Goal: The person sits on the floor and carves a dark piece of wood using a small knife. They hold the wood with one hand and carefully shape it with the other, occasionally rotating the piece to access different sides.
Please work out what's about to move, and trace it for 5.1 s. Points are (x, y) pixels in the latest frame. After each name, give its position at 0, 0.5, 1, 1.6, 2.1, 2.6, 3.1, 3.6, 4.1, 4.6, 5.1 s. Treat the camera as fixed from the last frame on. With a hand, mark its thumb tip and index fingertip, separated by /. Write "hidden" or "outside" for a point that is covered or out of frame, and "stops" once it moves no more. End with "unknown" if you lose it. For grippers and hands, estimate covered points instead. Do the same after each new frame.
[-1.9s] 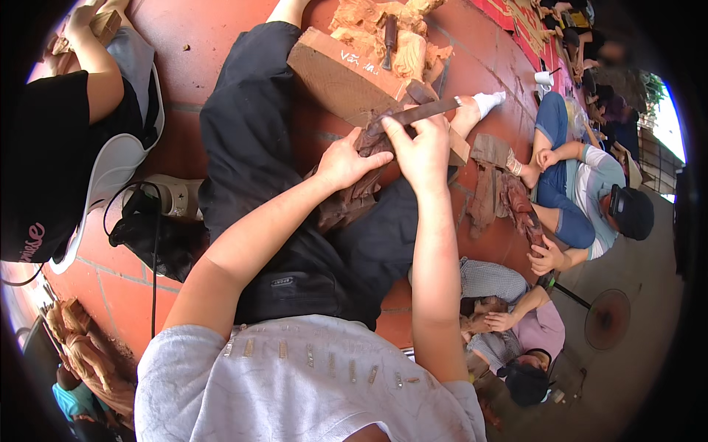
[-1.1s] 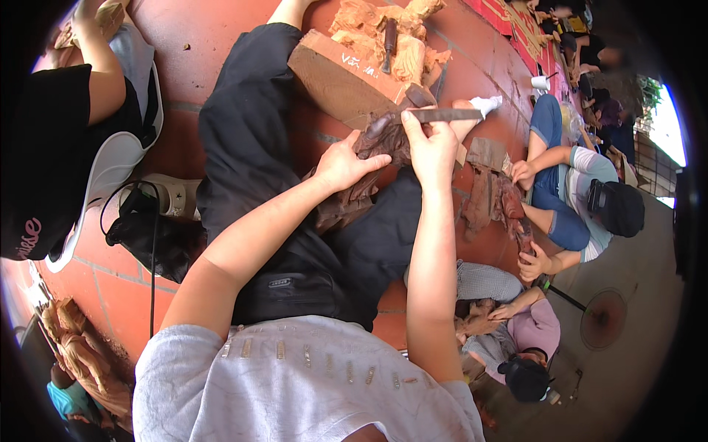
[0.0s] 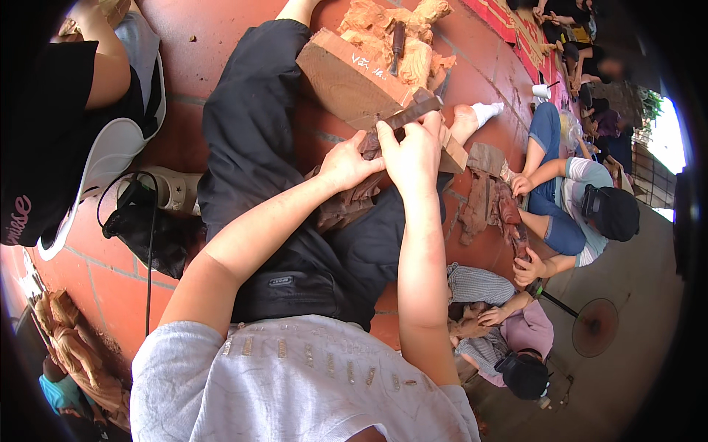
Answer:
dark wooden carved figurine: (373, 152) (375, 151) (374, 152) (373, 152) (387, 153) (385, 152) (385, 150) (371, 150) stops
flat metal carving knife: (407, 115) (446, 113) (417, 129) (435, 129) (436, 197) (415, 206) (409, 218) (407, 227) (373, 203) (364, 201) (351, 208)
left hand: (391, 163)/(365, 138) (392, 163)/(367, 140) (390, 161)/(370, 139) (390, 163)/(370, 137) (380, 165)/(375, 109) (339, 206)/(357, 161) (354, 195)/(377, 156) (352, 241)/(349, 225) (390, 212)/(380, 185) (376, 190)/(370, 189) (362, 195)/(356, 196)
right hand: (382, 127)/(396, 127) (409, 113)/(414, 115) (384, 132)/(399, 125) (393, 128)/(405, 122) (426, 190)/(420, 188) (405, 196)/(395, 197) (411, 207)/(400, 192) (402, 208)/(401, 198) (373, 186)/(380, 170) (369, 185)/(371, 166) (359, 193)/(363, 176)

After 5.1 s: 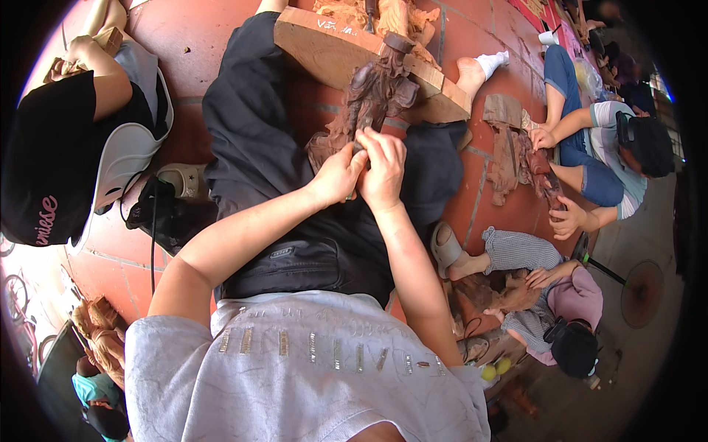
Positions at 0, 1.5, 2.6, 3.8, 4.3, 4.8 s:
flat metal carving knife: (356, 169) (347, 184) (364, 185) (363, 176) (369, 161) (360, 168)
left hand: (366, 154)/(363, 158) (357, 163)/(361, 170) (374, 161)/(372, 170) (374, 156)/(368, 158) (380, 138)/(371, 142) (369, 154)/(358, 145)
right hand: (361, 152)/(361, 133) (353, 167)/(350, 152) (368, 164)/(362, 152) (369, 154)/(366, 141) (375, 136)/(373, 123) (366, 150)/(363, 139)

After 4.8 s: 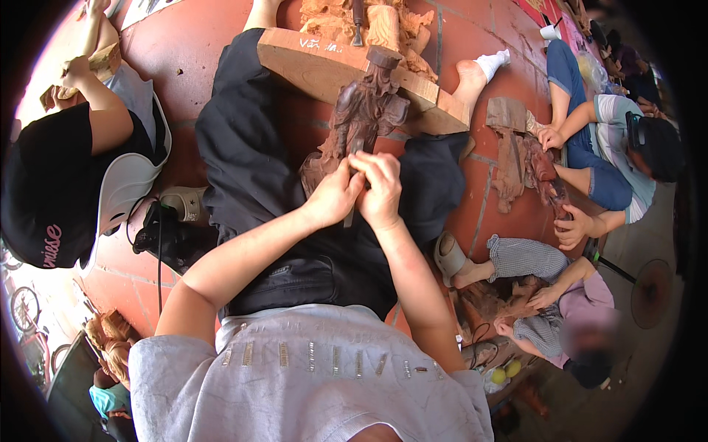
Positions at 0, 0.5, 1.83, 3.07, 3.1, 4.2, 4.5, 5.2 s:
flat metal carving knife: (353, 190) (350, 198) (347, 199) (362, 184) (359, 190) (357, 202) (353, 185) (352, 175)
left hand: (361, 175)/(352, 165) (357, 181)/(353, 179) (358, 179)/(355, 184) (372, 173)/(356, 175) (369, 176)/(353, 178) (366, 184)/(354, 190) (366, 169)/(359, 177) (359, 156)/(359, 171)
right hand: (358, 171)/(354, 161) (353, 182)/(349, 173) (354, 182)/(349, 169) (361, 173)/(360, 159) (358, 176)/(357, 163) (358, 186)/(355, 173) (361, 174)/(357, 159) (359, 165)/(354, 150)

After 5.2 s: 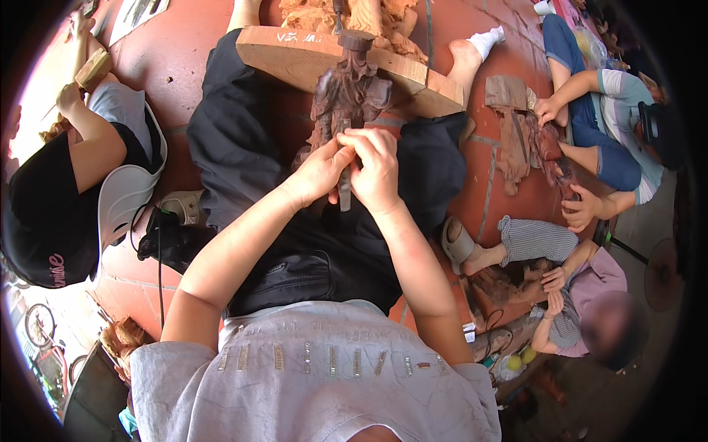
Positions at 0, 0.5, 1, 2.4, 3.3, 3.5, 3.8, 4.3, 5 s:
dark wooden carved figurine: (342, 112) (342, 112) (342, 120) (352, 123) (349, 120) (349, 124) (350, 120) (349, 123) (345, 116)
flat metal carving knife: (345, 166) (336, 197) (396, 172) (373, 137) (383, 108) (375, 128) (384, 112) (377, 126) (376, 115)
left hand: (351, 146)/(354, 161) (343, 175)/(347, 187) (331, 148)/(302, 117) (343, 160)/(333, 124) (343, 168)/(319, 116) stops
right hand: (352, 156)/(345, 140) (345, 180)/(336, 168) (371, 158)/(373, 155) (353, 155)/(361, 150) (364, 133)/(370, 128) (354, 155)/(363, 153) (369, 136)/(375, 134) (353, 148)/(358, 142) (352, 134)/(359, 132)

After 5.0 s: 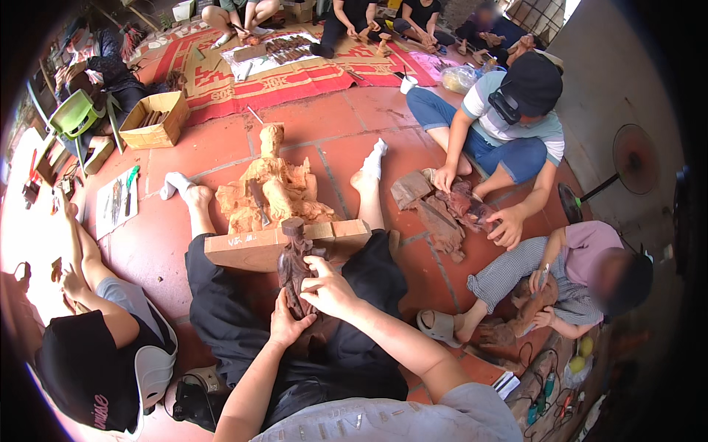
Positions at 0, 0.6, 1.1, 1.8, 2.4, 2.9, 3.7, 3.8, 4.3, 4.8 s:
flat metal carving knife: (313, 272) (312, 255) (315, 252) (312, 251) (313, 260) (314, 252) (310, 251) (310, 257) (313, 259) (358, 254)
right hand: (303, 291)/(307, 288) (304, 275)/(309, 266) (305, 272)/(313, 267) (302, 267)/(307, 259) (303, 278)/(308, 267) (302, 269)/(310, 263) (303, 266)/(314, 261) (299, 275)/(310, 268) (300, 277)/(309, 271) (339, 260)/(343, 257)

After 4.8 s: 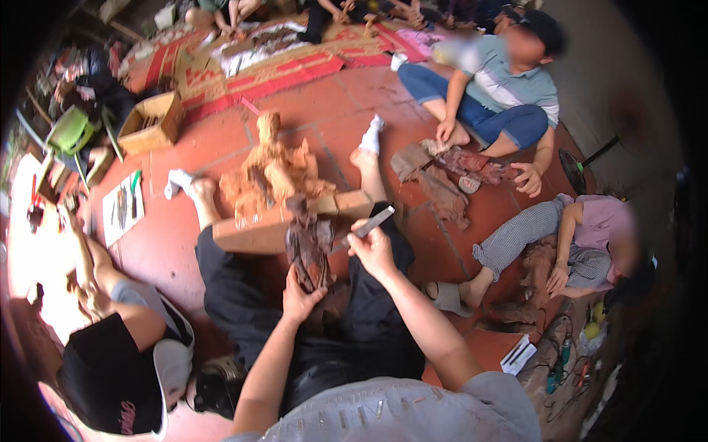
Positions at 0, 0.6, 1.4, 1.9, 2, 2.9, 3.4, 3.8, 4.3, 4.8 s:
flat metal carving knife: (368, 227) (345, 245) (342, 227) (325, 257) (326, 243) (319, 252) (316, 239) (312, 232) (314, 231) (313, 240)
right hand: (350, 235)/(354, 231) (328, 258)/(333, 251) (328, 248)/(334, 243) (320, 269)/(321, 260) (319, 258)/(324, 249) (311, 268)/(321, 259) (308, 257)/(318, 250) (304, 248)/(314, 243) (306, 249)/(313, 244) (305, 255)/(308, 245)

